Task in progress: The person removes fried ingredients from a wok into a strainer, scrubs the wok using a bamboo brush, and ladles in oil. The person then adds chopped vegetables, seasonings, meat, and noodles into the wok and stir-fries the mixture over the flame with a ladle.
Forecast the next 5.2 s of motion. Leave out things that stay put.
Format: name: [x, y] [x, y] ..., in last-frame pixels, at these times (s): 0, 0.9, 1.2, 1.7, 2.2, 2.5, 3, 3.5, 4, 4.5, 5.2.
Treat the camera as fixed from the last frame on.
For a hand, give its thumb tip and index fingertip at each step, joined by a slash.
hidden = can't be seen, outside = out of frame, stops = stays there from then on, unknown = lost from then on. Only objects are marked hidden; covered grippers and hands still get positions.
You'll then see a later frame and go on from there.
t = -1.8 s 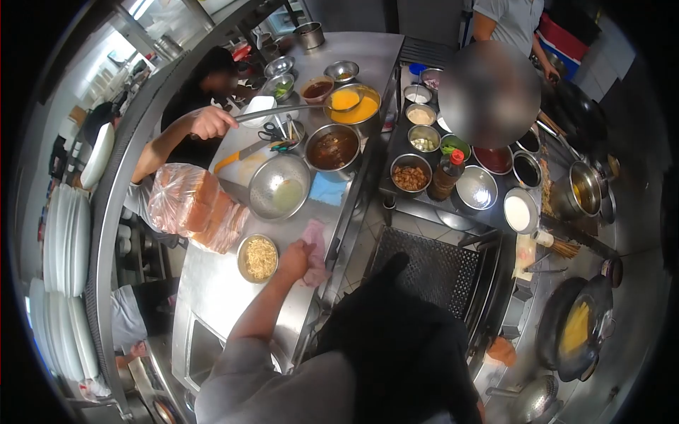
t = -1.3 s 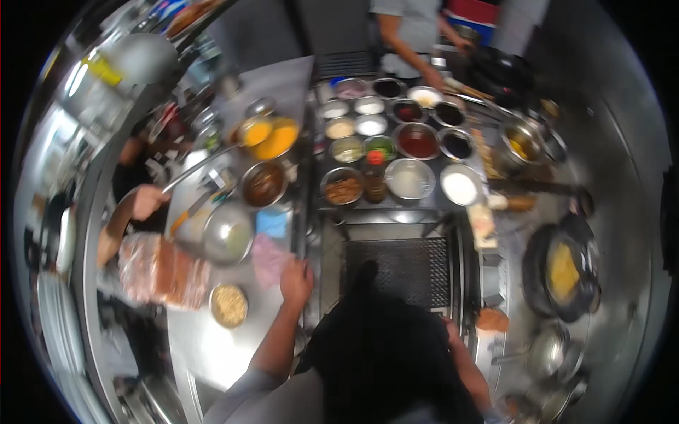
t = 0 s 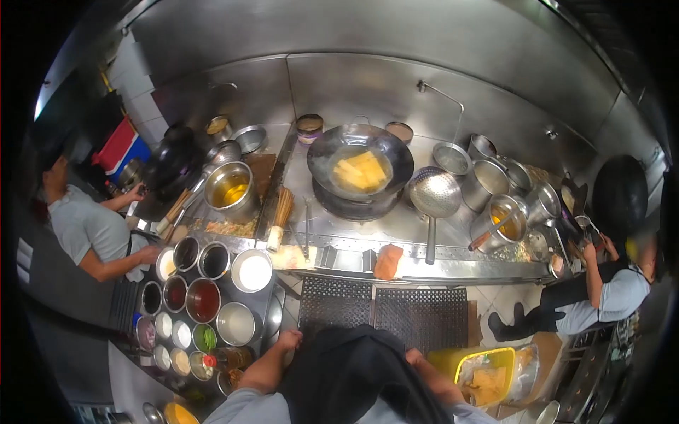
left hand: [302, 332]/[303, 335] [291, 357]/[291, 359] [288, 360]/[287, 362] [291, 358]/[290, 357] [290, 361]/[290, 362] [292, 362]/[291, 361] [293, 358]/[292, 359] [291, 357]/[290, 358] [291, 358]/[289, 360] stops
right hand: [395, 357]/[400, 357] [386, 346]/[386, 343] [381, 343]/[380, 340] [387, 354]/[391, 353] [388, 349]/[388, 350] [389, 350]/[389, 351] [389, 350]/[390, 350] [384, 353]/[387, 351] [386, 353]/[387, 353] [387, 354]/[388, 354] [422, 311]/[420, 312]

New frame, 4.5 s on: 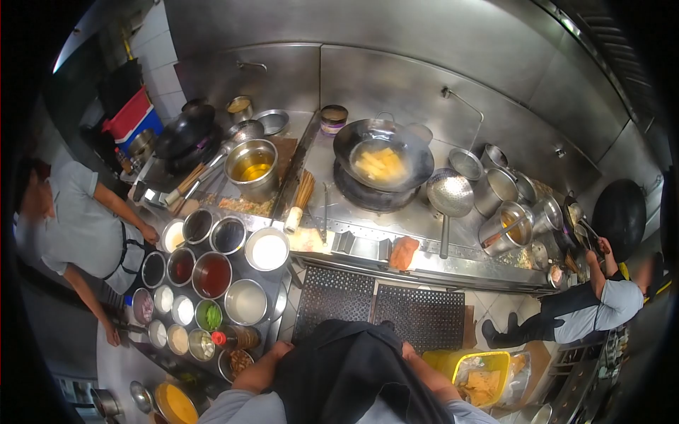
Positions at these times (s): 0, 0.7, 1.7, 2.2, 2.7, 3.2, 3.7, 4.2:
long-handled metal ladle: [504, 230] [504, 230] [461, 181] [369, 169] [369, 173] [363, 155] [365, 173] [371, 176]
left hand: [295, 345]/[293, 346] [297, 349]/[294, 349] [439, 221]/[436, 211] [354, 216]/[349, 201] [351, 199]/[351, 182] [359, 178]/[352, 166] [359, 181]/[358, 182] [363, 187]/[365, 190]
right hand: [395, 345]/[395, 345] [434, 302]/[431, 304] [442, 232]/[445, 228] [419, 264]/[415, 259] [414, 327]/[414, 327] [409, 328]/[409, 329] [414, 324]/[413, 325] [408, 326]/[409, 324]

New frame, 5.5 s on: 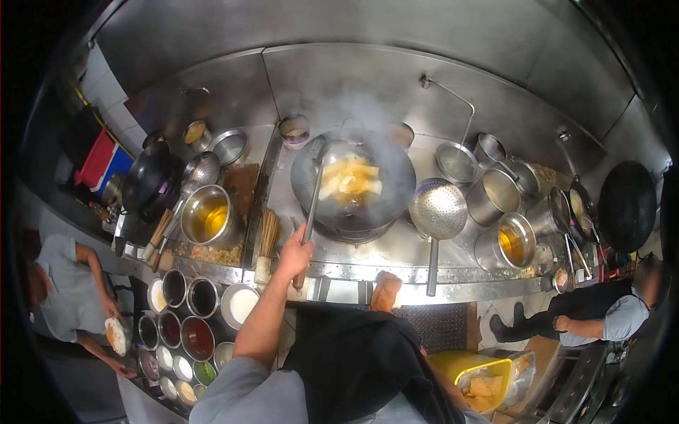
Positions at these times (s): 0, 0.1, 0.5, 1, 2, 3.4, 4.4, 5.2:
long-handled metal ladle: [312, 212] [309, 209] [321, 227] [328, 234] [329, 244] [330, 255] [320, 248] [323, 268]
left hand: [312, 241]/[304, 223] [310, 236]/[302, 220] [318, 243]/[317, 237] [312, 255]/[315, 257] [303, 293]/[302, 268] [322, 300]/[318, 277] [319, 279]/[310, 261] [315, 311]/[313, 297]
right hand: [403, 349]/[405, 343] [403, 348]/[406, 343] [403, 348]/[405, 342] [402, 348]/[404, 342] [397, 348]/[398, 346] [395, 380]/[396, 376] [404, 394]/[400, 393] [399, 382]/[402, 379]

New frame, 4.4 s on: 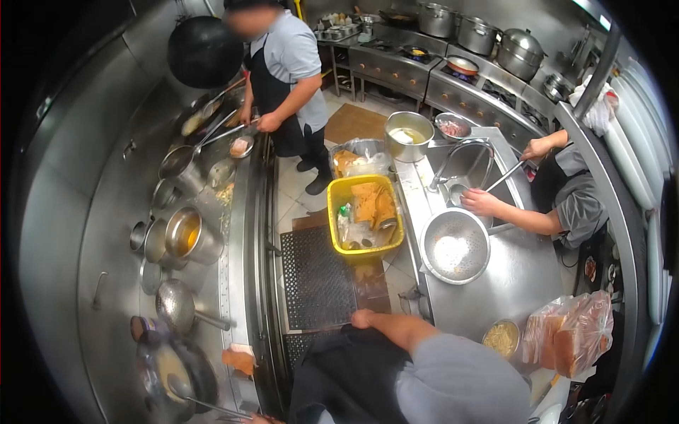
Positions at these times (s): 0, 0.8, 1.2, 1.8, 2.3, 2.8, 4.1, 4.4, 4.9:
long-handled metal ladle: [217, 408] [223, 412] [226, 414] [198, 415] [181, 413] [184, 405] [190, 413] [182, 404] [181, 415]
orange cloth: [240, 360] [240, 360] [240, 360] [241, 364] [237, 336] [297, 313] [289, 316] [295, 315] [290, 319]
left hand: [243, 409]/[233, 414] [257, 420]/[249, 419] outside outside [201, 418]/[197, 418] [198, 411]/[197, 408] outside [205, 418]/[194, 415] [200, 420]/[191, 421]
right hand: [352, 321]/[355, 321] [342, 324]/[342, 320] [250, 346]/[248, 336] [233, 368]/[225, 350] [228, 335]/[225, 322] [285, 316]/[290, 304] [276, 320]/[283, 312] [283, 318]/[288, 306] [275, 325]/[285, 319]

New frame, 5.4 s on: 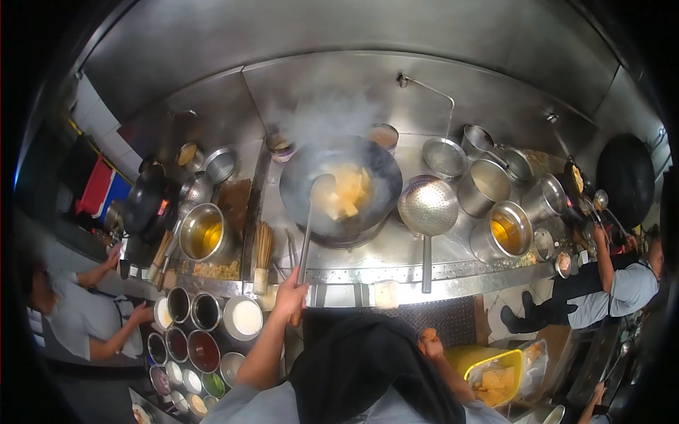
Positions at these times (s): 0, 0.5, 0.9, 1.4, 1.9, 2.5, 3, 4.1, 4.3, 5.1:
long-handled metal ladle: [306, 244] [298, 246] [313, 235] [436, 121] [365, 193] [315, 241] [312, 209] [310, 231] [304, 229] [293, 253]
orange cloth: [428, 340] [429, 341] [425, 343] [431, 352] [438, 355] [422, 330] [431, 355] [436, 330] [427, 308] [350, 249]
left hand: [308, 285]/[297, 265] [286, 297]/[280, 275] [288, 280]/[288, 257] [422, 139]/[423, 120] [347, 239]/[345, 215] [301, 279]/[297, 259] [309, 243]/[302, 225] [307, 265]/[300, 247] [306, 279]/[293, 258] [293, 311]/[283, 289]
right hand: [421, 335]/[424, 335] [423, 336]/[423, 336] [422, 336]/[421, 336] [435, 345]/[430, 343] [440, 348]/[431, 345] [418, 327]/[415, 324] [424, 353]/[417, 353] [445, 327]/[432, 325] [442, 298]/[423, 288] [356, 223]/[341, 235]

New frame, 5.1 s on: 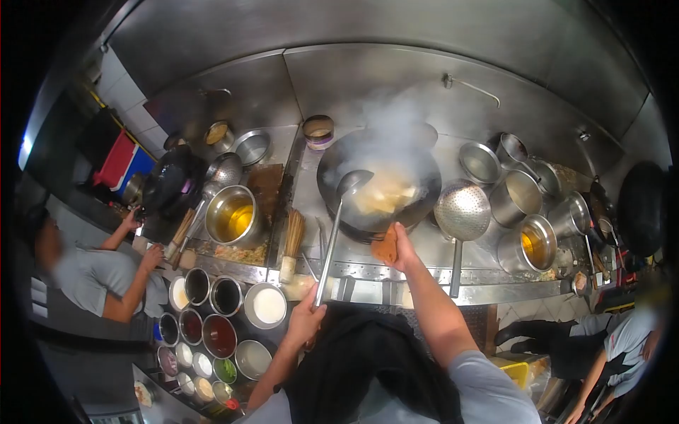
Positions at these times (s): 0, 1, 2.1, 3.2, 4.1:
long-handled metal ladle: [331, 246] [316, 234] [367, 212] [472, 156] [306, 221]
orange cloth: [386, 247] [395, 263] [427, 294] [434, 274] [386, 255]
black wok: [379, 181] [388, 194] [417, 214] [445, 180] [378, 190]
left hand: [325, 306]/[316, 282] [304, 301]/[294, 273] [324, 252]/[334, 217] [432, 154]/[444, 141] [299, 298]/[291, 269]
right hand: [395, 221]/[379, 232] [396, 251]/[394, 245] [434, 279]/[427, 273] [444, 250]/[428, 256] [383, 240]/[378, 239]

